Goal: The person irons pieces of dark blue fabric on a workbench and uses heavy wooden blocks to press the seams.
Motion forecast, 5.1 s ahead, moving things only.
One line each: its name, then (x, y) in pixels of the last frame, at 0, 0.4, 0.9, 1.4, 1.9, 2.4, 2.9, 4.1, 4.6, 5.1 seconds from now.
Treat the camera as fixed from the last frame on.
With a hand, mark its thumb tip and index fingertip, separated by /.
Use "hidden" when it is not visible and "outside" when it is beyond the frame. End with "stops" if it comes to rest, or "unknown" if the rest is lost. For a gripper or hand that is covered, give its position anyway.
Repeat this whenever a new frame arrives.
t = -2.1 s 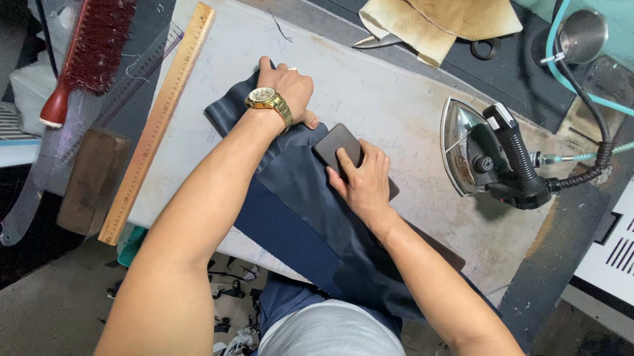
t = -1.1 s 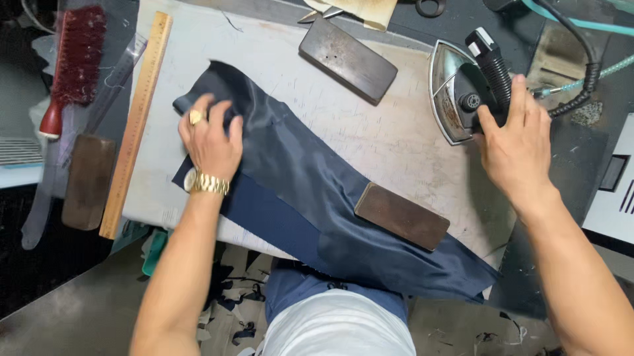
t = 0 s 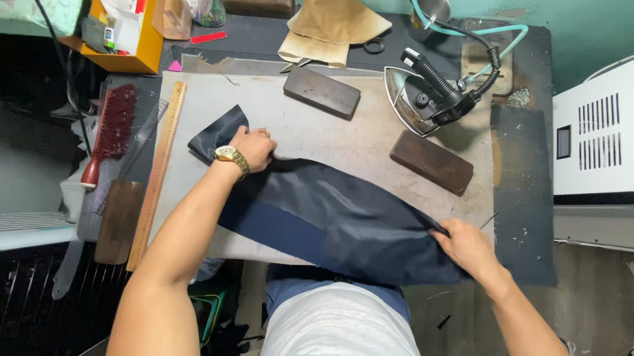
dark blue fabric piece with white panel: (322, 213) (272, 126) (292, 166) (292, 166) (304, 166) (318, 169) (323, 170) (327, 177) (306, 182) (298, 187)
left hand: (268, 160)/(268, 153) (127, 115)/(134, 115) (187, 213)/(192, 198) (198, 223)/(192, 205) (190, 223)/(193, 213) (250, 171)/(249, 153) (250, 194)/(252, 173) (218, 203)/(219, 191) (213, 180)/(215, 172) (244, 160)/(241, 151)
right hand: (433, 234)/(436, 233) (445, 186)/(437, 177) (393, 232)/(391, 225) (348, 222)/(359, 214) (367, 212)/(380, 206) (309, 186)/(326, 171) (294, 198)/(309, 181) (302, 213)/(310, 203) (360, 198)/(366, 191) (398, 191)/(402, 186)

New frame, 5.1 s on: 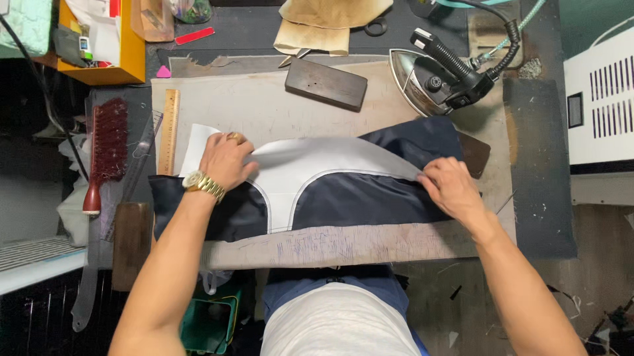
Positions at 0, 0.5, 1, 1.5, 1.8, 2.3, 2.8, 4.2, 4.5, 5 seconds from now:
dark blue fabric piece with white panel: (312, 185) (313, 234) (312, 215) (312, 213) (312, 213) (312, 213) (312, 213) (332, 185) (339, 159) (341, 159)
grey-brown wooden pressing block: (326, 84) (326, 84) (326, 84) (330, 89) (330, 117) (305, 119) (109, 223) (111, 238) stops
dark brown wooden pressing block: (472, 154) (472, 154) (472, 154) (472, 154) (472, 154) (484, 134) (500, 148) stops
steam iron with black handle: (439, 79) (439, 79) (437, 80) (500, 53) (501, 45) stops
left hand: (254, 165)/(250, 155) (212, 201)/(212, 194) (282, 150)/(286, 134) (344, 114)/(339, 87) (338, 134)/(329, 118) (312, 136)/(301, 109) (132, 236)/(94, 229) (220, 115)/(220, 118) (251, 116)/(249, 100) (254, 115)/(250, 101)
right hand: (420, 180)/(422, 175) (440, 236)/(464, 244) (444, 72)/(454, 49) (503, 30)/(506, 28) (485, 46)/(487, 34) (474, 154)/(478, 134) (452, 179)/(460, 168) (453, 128)/(465, 138) (392, 131)/(406, 117) (390, 139)/(398, 126)

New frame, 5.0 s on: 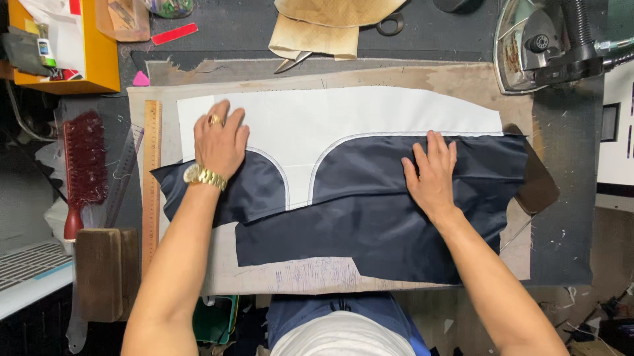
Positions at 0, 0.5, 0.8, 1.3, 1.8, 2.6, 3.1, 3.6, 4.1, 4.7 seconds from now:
dark blue fabric piece with white panel: (347, 178) (358, 178) (377, 194) (369, 215) (299, 84) (299, 161) (296, 174) (293, 179) stops
dark brown wooden pressing block: (532, 176) (532, 176) (532, 176) (532, 176) (532, 176) (532, 176) (519, 169) (378, 261) (354, 256) (268, 273)
steam iron with black handle: (543, 44) (543, 44) (543, 44) (543, 44) (543, 44) (543, 44) (543, 44) (543, 44) (543, 44) (539, 144)
left hand: (249, 130)/(244, 114) (246, 118)/(238, 103) (280, 188)/(277, 186) (258, 185)/(254, 180) (79, 163)/(89, 135) (236, 236)/(216, 214) (220, 250)/(202, 230) (324, 274)/(322, 249) (344, 277)/(343, 252) (280, 192)/(297, 176)
right hand: (402, 161)/(412, 147) (311, 161)/(309, 159) (307, 155)/(323, 148) (419, 182)/(415, 164) (530, 145)/(506, 145) (414, 222)/(426, 205) (490, 189)/(516, 163) (378, 263)/(381, 253) (538, 80)/(557, 61) (546, 122)/(551, 127)

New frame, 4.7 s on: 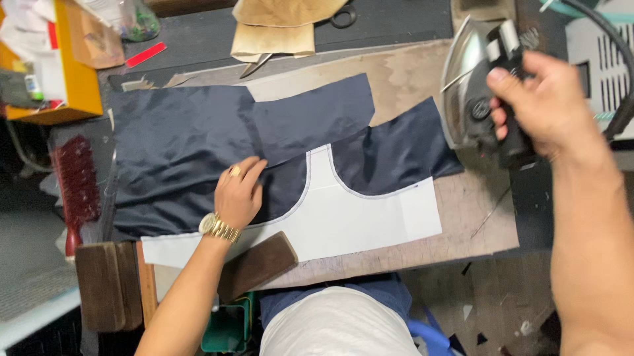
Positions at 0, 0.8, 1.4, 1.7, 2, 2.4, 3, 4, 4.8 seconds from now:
steam iron with black handle: (487, 99) (319, 174) (311, 174) (334, 188) (308, 220) (311, 182) (312, 163) (321, 206) (401, 213)
left hand: (254, 182)/(266, 164) (300, 113)/(313, 100) (299, 108)/(313, 98) (299, 108)/(314, 98) (298, 107)/(311, 98) stops
right hand: (486, 75)/(492, 79) (318, 165)/(340, 178) (311, 171)/(333, 184) (337, 188)/(359, 199) (292, 237)/(319, 240) (312, 182)/(335, 192) (309, 147)/(333, 161) (305, 199)/(327, 209) (390, 228)/(417, 234)

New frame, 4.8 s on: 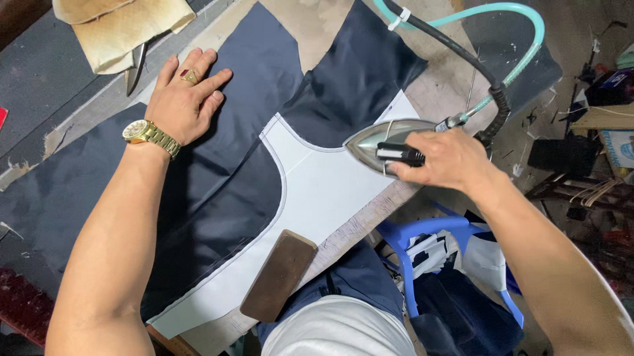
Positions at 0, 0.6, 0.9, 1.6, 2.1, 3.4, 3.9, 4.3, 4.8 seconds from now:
dark brown wooden pressing block: (278, 276) (278, 276) (278, 276) (278, 276) (278, 276) (267, 195) (265, 149) stops
steam iron with black handle: (398, 149) (311, 163) (370, 148) (309, 170) (291, 146) (394, 166) (372, 176) (387, 141) (388, 146)
left hand: (219, 95)/(229, 76) (219, 96)/(229, 74) (219, 96)/(229, 73) (219, 96)/(229, 75) (220, 96)/(230, 75) (225, 95)/(232, 74) (227, 102)/(229, 76) (276, 208)/(278, 197) (348, 199)/(345, 198)
right hand: (393, 169)/(419, 158) (282, 172)/(315, 171) (352, 156)/(380, 155) (283, 177)/(307, 161) (256, 138)/(291, 137) (277, 188)/(259, 185) (361, 224)/(360, 180) (368, 175)/(399, 154) (371, 184)/(392, 156)

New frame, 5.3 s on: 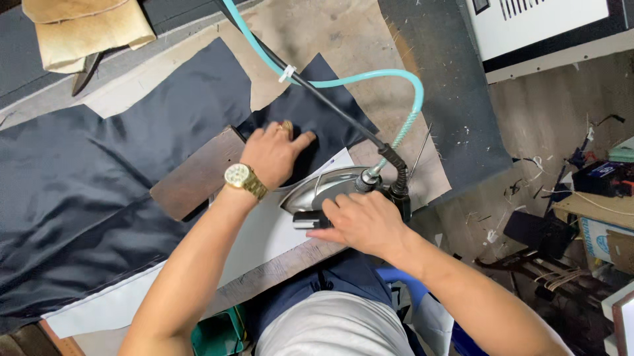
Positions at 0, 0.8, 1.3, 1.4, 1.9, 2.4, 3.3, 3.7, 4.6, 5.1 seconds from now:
grey-brown wooden pressing block: hidden outside outside (64, 350) (283, 224) (331, 203) (251, 276) (251, 276) (344, 184) (419, 173)
steam iron with black handle: (339, 201) (272, 237) (316, 205) (338, 200) (370, 198) (426, 193) (252, 259) (324, 230) outside outside
long thin metal needle: (421, 150) (421, 150) (421, 150) (421, 150) (421, 150) (421, 150) (421, 150) (421, 150) (421, 150) (431, 166)
left hand: (294, 150)/(310, 140) outside outside (107, 340)/(69, 344) (287, 231)/(276, 211) (350, 213)/(333, 189) outside (139, 286)/(126, 275) (351, 217)/(334, 189) (417, 177)/(403, 151)
right hand: (312, 235)/(340, 215) (255, 280)/(273, 251) (300, 204)/(325, 194) (324, 197)/(351, 192) (360, 189)/(384, 195) (423, 182)/(438, 189) (249, 266)/(264, 249) (327, 208)/(345, 205) (404, 177)/(403, 161) (428, 166)/(424, 145)

